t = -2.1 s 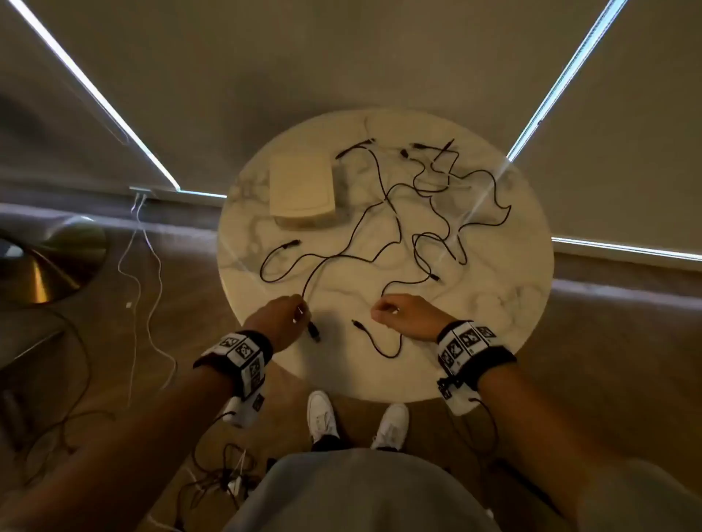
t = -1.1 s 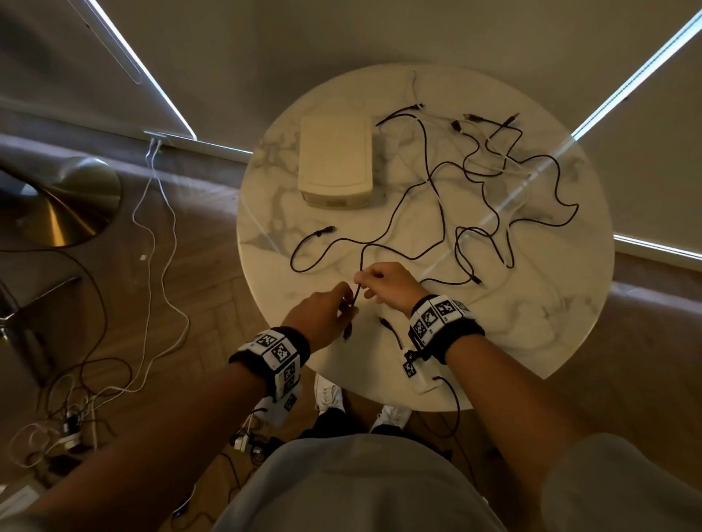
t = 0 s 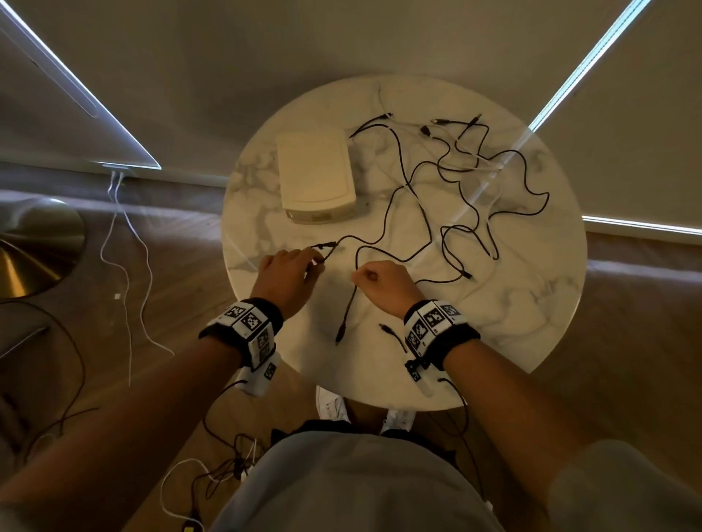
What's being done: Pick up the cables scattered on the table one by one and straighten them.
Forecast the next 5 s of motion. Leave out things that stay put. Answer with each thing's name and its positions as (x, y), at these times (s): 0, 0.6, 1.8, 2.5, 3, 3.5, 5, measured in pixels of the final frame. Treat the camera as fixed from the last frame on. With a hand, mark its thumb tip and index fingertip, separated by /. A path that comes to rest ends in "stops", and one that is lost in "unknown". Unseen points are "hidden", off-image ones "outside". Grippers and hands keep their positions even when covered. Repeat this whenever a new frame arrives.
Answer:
bunch of black and white cables: (415, 225) (410, 216) (430, 229) (446, 245) (440, 247) (440, 244) (444, 236)
left hand: (319, 263)/(320, 260) (327, 285)/(332, 270) (376, 282)/(382, 265) (406, 361)/(409, 352) (405, 321)/(401, 320) (413, 325)/(409, 327) (432, 300)/(423, 303)
right hand: (354, 272)/(357, 285) (354, 232)/(346, 243) (413, 276)/(403, 285) (452, 311)/(448, 323) (442, 313)/(430, 332) (440, 297)/(435, 310) (478, 314)/(480, 306)

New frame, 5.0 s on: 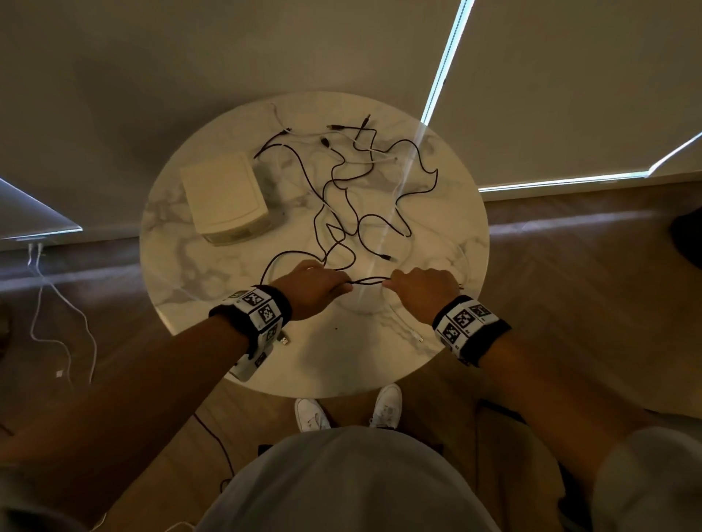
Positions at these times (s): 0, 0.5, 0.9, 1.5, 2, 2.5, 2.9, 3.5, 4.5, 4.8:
bunch of black and white cables: (351, 225) (352, 227) (348, 234) (363, 237) (363, 233) (356, 232) (355, 230) (350, 231) (364, 222) (379, 223)
left hand: (348, 283)/(345, 289) (339, 276)/(347, 255) (366, 327)/(370, 323) (399, 318)/(399, 314) (404, 303)/(396, 299) (399, 312)/(387, 308) (399, 316)/(379, 317) (374, 314)/(363, 298) (415, 260)/(408, 256) (443, 281)/(445, 275)
right hand: (394, 285)/(398, 279) (403, 255)/(399, 268) (412, 283)/(408, 294) (424, 277)/(419, 291) (407, 273)/(395, 290) (388, 272)/(384, 287) (388, 257)/(384, 266) (386, 267)/(384, 285) (432, 264)/(439, 286) (467, 240)/(469, 259)

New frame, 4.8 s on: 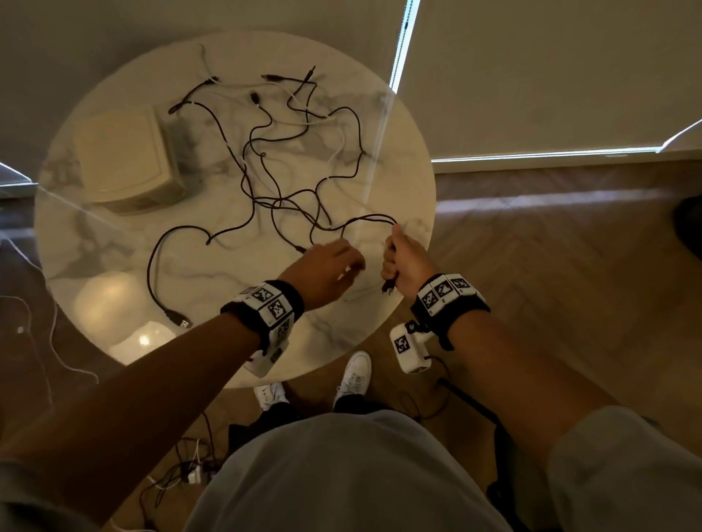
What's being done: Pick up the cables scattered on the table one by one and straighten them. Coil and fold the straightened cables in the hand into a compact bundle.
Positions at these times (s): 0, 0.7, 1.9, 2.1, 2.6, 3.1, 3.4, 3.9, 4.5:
bunch of black and white cables: (291, 200) (297, 201) (250, 207) (233, 201) (223, 211) (235, 208) (231, 197) (241, 194) (221, 192)
left hand: (356, 271)/(361, 264) (348, 274)/(346, 269) (273, 282)/(272, 254) (274, 283)/(293, 237) (261, 269)/(264, 270) (226, 205)/(231, 197) (191, 134)/(189, 125) (181, 96)/(178, 91) (166, 65)/(149, 53)
right hand: (395, 224)/(392, 247) (384, 241)/(394, 256) (308, 237)/(312, 263) (269, 282)/(280, 302) (292, 270)/(312, 269) (280, 223)/(282, 238) (272, 218)/(283, 232) (274, 199)/(288, 207) (283, 206)/(290, 214)

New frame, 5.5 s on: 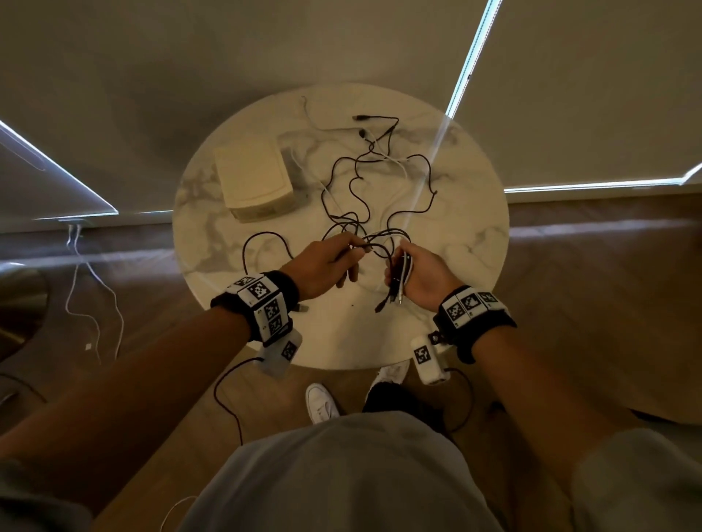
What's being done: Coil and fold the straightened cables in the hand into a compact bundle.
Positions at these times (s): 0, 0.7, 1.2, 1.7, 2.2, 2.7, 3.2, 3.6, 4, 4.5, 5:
bunch of black and white cables: (367, 230) (385, 228) (378, 227) (368, 226) (379, 213) (390, 210) (399, 206) (399, 205) (395, 207) (386, 211) (365, 215)
left hand: (360, 248)/(366, 251) (382, 264)/(384, 227) (406, 275)/(393, 275) (409, 259)/(400, 269) (387, 229)/(387, 241) (385, 205)/(381, 209) (393, 203)/(391, 208) (388, 201)/(390, 207) (380, 204)/(385, 205) (379, 216)/(382, 212) (355, 242)/(355, 224)
right hand: (400, 242)/(398, 256) (406, 250)/(415, 272) (414, 276)/(438, 284) (428, 258)/(445, 262) (428, 232)/(430, 237) (412, 242)/(403, 246) (429, 245)/(407, 242) (427, 231)/(403, 238) (421, 237)/(402, 238) (406, 225)/(417, 244) (419, 214)/(425, 229)

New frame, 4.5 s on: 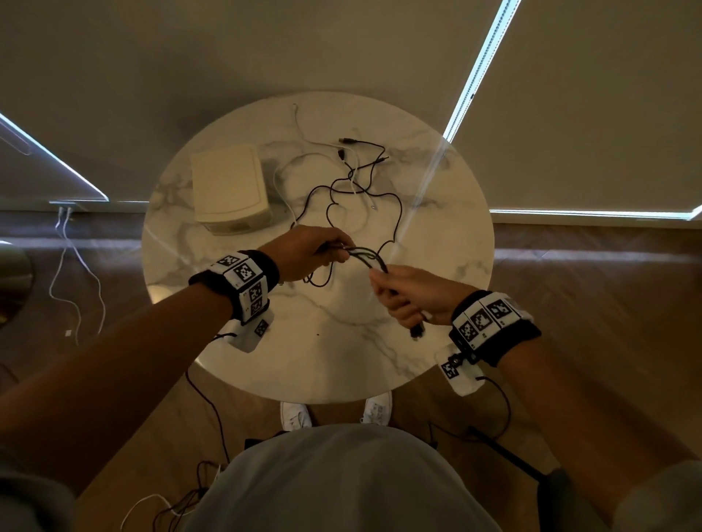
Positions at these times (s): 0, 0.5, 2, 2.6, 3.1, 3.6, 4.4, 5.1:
bunch of black and white cables: (353, 248) (334, 247) (323, 264) (322, 282) (321, 278) (322, 281) (354, 285) (359, 281)
left hand: (345, 252)/(351, 247) (321, 274)/(324, 254) (325, 312)/(322, 314) (326, 336)/(322, 329) (327, 344)/(326, 336) (332, 363)/(333, 352) (350, 303)/(343, 294) (355, 291)/(348, 292)
right hand: (372, 267)/(381, 288) (391, 251)/(395, 269) (358, 281)/(359, 291) (336, 307)/(332, 323) (338, 298)/(330, 310) (341, 306)/(341, 318) (369, 313)/(374, 327) (386, 299)/(383, 317)

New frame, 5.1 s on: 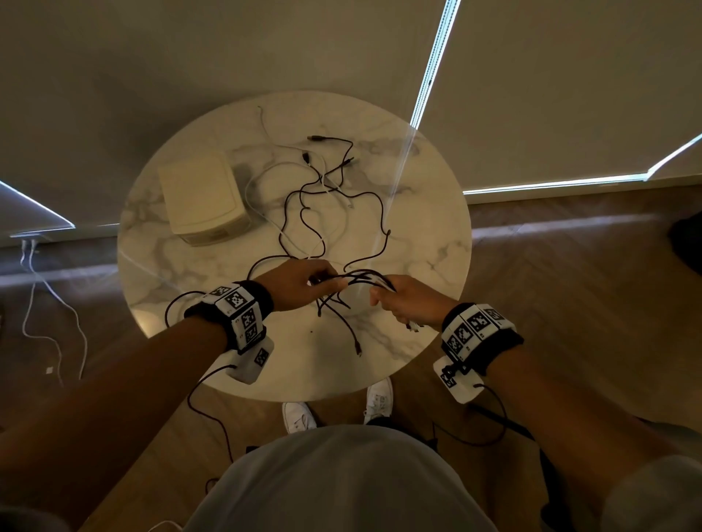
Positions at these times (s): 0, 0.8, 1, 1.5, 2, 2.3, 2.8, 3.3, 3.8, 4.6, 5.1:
bunch of black and white cables: (346, 272) (333, 272) (332, 296) (328, 285) (356, 276) (341, 285) (334, 274) (333, 287) (348, 272) (372, 228) (382, 220)
left hand: (342, 282)/(336, 285) (378, 298)/(365, 319) (370, 285)/(375, 281) (347, 225)/(345, 215) (346, 259)/(351, 236) (336, 261)/(345, 231) (308, 278)/(327, 250) (342, 297)/(347, 284) (363, 283)/(350, 289) (363, 235)/(362, 214) (380, 233)/(365, 240)
right hand: (373, 286)/(373, 304) (361, 331)/(362, 343) (357, 339)/(362, 352) (380, 353)/(386, 366) (386, 285)/(378, 299) (359, 311)/(360, 317) (360, 290)/(357, 290) (343, 319)/(357, 320) (391, 263)/(417, 267) (399, 241)/(411, 259) (413, 214)/(437, 201)

